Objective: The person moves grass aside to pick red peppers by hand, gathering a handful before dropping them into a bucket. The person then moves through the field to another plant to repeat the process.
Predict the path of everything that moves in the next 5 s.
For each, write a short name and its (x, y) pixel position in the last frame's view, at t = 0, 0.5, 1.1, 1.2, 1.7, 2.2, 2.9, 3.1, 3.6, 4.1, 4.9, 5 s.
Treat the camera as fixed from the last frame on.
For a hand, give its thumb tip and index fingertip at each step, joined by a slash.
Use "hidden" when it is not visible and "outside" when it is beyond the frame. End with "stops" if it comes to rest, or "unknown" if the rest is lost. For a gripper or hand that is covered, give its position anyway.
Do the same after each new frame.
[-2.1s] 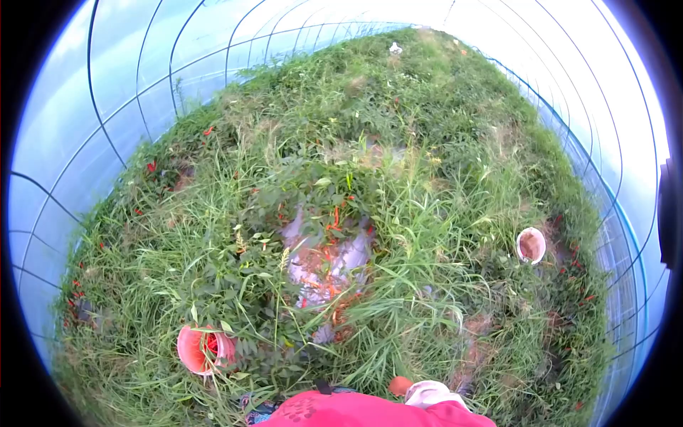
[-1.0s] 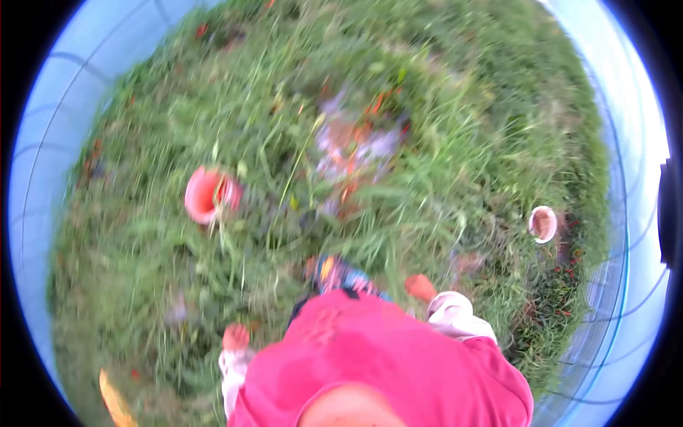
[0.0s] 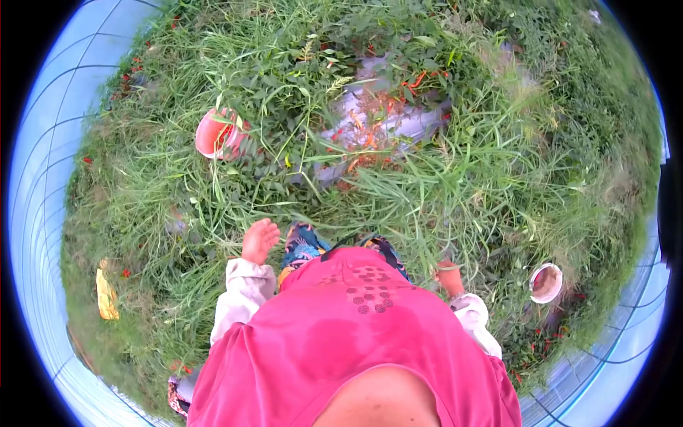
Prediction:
left hand: (264, 224)/(268, 223) (247, 222)/(249, 223) (261, 163)/(265, 167) (265, 154)/(268, 157) (252, 69)/(254, 75) (264, 83)/(268, 91) (283, 5)/(285, 10) (289, 49)/(292, 54) (275, 9)/(277, 14) (247, 23)/(251, 28) (235, 21)/(238, 25) (233, 24)/(237, 28)
right hand: (437, 267)/(436, 268) (431, 280)/(429, 282) (434, 239)/(434, 242) (437, 216)/(437, 220) (418, 67)/(416, 69) (413, 35)/(416, 40) (433, 6)/(437, 8) outside outside outside outside outside

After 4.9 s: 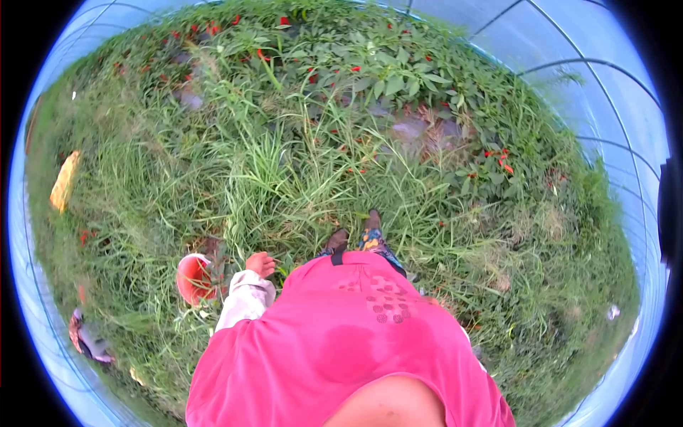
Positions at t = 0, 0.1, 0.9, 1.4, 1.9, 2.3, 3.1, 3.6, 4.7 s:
left hand: (265, 252)/(267, 253) (259, 257)/(262, 258) (285, 272)/(286, 273) (264, 233)/(266, 234) (221, 212)/(224, 213) (241, 170)/(243, 172) (316, 165)/(316, 166) (308, 152)/(313, 149) (277, 145)/(277, 142)
right hand: (417, 302)/(418, 303) (426, 286)/(426, 287) (457, 236)/(456, 238) (440, 248)/(441, 253) (367, 236)/(368, 239) (336, 208)/(339, 208) (338, 163)/(340, 162) (348, 152)/(347, 149) (341, 162)/(343, 159)

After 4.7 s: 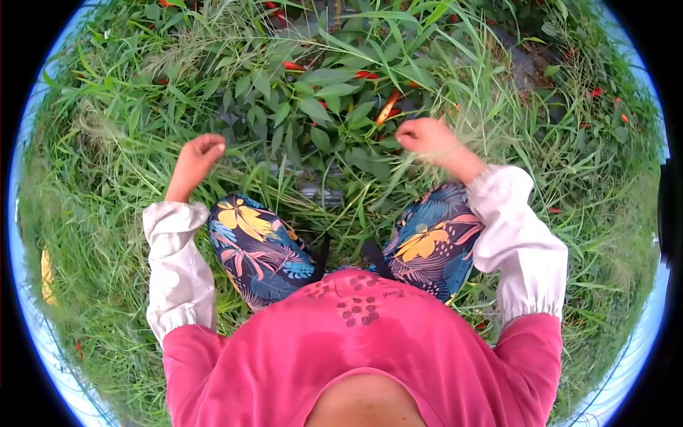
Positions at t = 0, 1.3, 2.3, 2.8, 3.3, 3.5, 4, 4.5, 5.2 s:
handful of red chili peppers: (392, 113) (392, 113) (392, 113) (392, 113) (373, 123) (347, 138) (379, 209) (395, 237) (293, 124)
left hand: (224, 150)/(226, 142) (349, 151)/(349, 145) (331, 124)/(332, 119) (341, 125)/(344, 121) (346, 128)/(342, 126) (352, 133)/(344, 135) (366, 206)/(378, 193) (377, 239)/(395, 227) (290, 115)/(293, 111)
right hand: (404, 143)/(403, 136) (401, 151)/(404, 150) (348, 148)/(354, 148) (375, 122)/(383, 125) (375, 141)/(375, 145) (365, 158)/(372, 155) (389, 174)/(384, 159) (402, 189)/(399, 177) (405, 158)/(406, 156)

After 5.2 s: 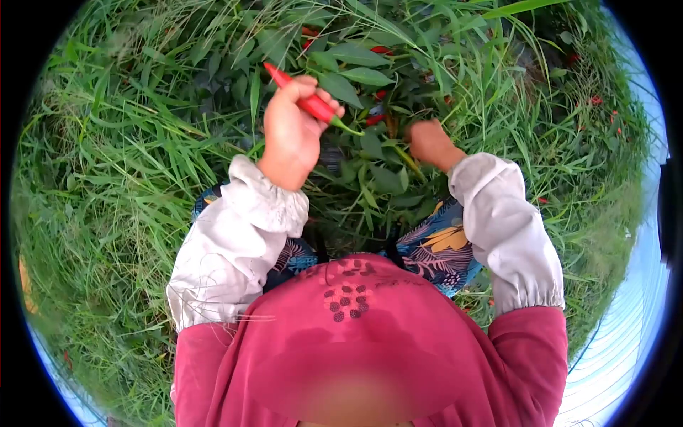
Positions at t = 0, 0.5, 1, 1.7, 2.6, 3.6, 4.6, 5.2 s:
handful of red chili peppers: (303, 96) (307, 98) (331, 100) (300, 111) (290, 89) (373, 173) (317, 106) (330, 112)
left hand: (314, 88)/(317, 83) (323, 92)/(325, 91) (337, 112)/(315, 117) (331, 117)/(318, 109) (315, 89)/(313, 88) (358, 164)/(370, 161) (340, 90)/(341, 88) (350, 88)/(346, 94)
right hand: (413, 141)/(413, 138) (354, 130)/(356, 122) (336, 135)/(336, 123) (370, 108)/(366, 104) (361, 105)/(374, 102) (363, 126)/(360, 132) (366, 51)/(371, 39) (346, 62)/(346, 82)

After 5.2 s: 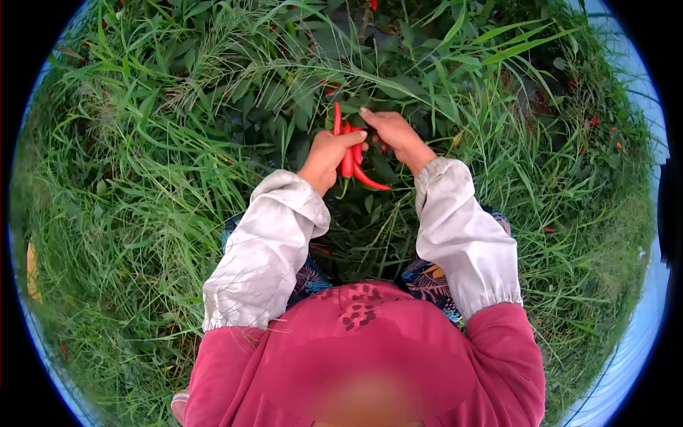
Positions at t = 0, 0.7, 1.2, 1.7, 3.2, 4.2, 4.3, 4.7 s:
handful of red chili peppers: (349, 152) (286, 197) (134, 426) hidden hidden hidden hidden hidden
handful of long curved red chili peppers: hidden hidden hidden hidden hidden (347, 123) (350, 104) (318, 87)
left hand: (365, 132)/(362, 137) (284, 177)/(301, 170) (129, 416)/(131, 422) (136, 347)/(125, 351) (268, 13)/(275, 14) (330, 131)/(323, 122) (328, 124)/(322, 116) (294, 124)/(299, 113)
right hand: (362, 109)/(362, 127) (370, 111)/(368, 104) (366, 100)/(363, 103) (384, 92)/(383, 93) (390, 129)/(389, 128) (375, 119)/(377, 129) stops

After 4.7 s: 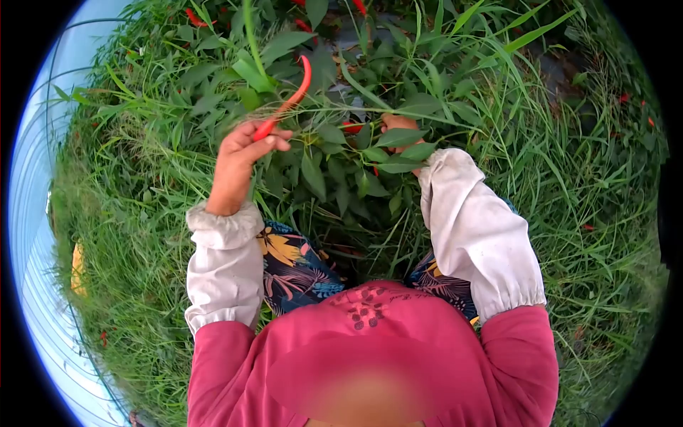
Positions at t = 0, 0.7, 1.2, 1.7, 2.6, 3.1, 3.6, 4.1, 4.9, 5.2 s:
handful of long curved red chili peppers: (288, 104) (359, 90) (362, 112) (325, 81) (303, 129) (367, 94) (220, 206) (199, 275) (200, 421) hidden
left hand: (271, 138)/(277, 128) (343, 117)/(330, 120) (350, 135)/(344, 136) (337, 99)/(333, 104) (344, 141)/(346, 131) (377, 103)/(373, 99) (234, 211)/(241, 202) (204, 274)/(209, 263) (203, 415)/(202, 420) (182, 363)/(173, 365)
right hand: (377, 118)/(381, 129) (384, 123)/(388, 134) (383, 128)/(386, 135) (382, 113)/(381, 122) (399, 58)/(398, 60) (388, 71)/(381, 70) (391, 63)/(392, 65) (387, 63)/(389, 67) (392, 65)/(394, 67) (386, 70)/(392, 74)

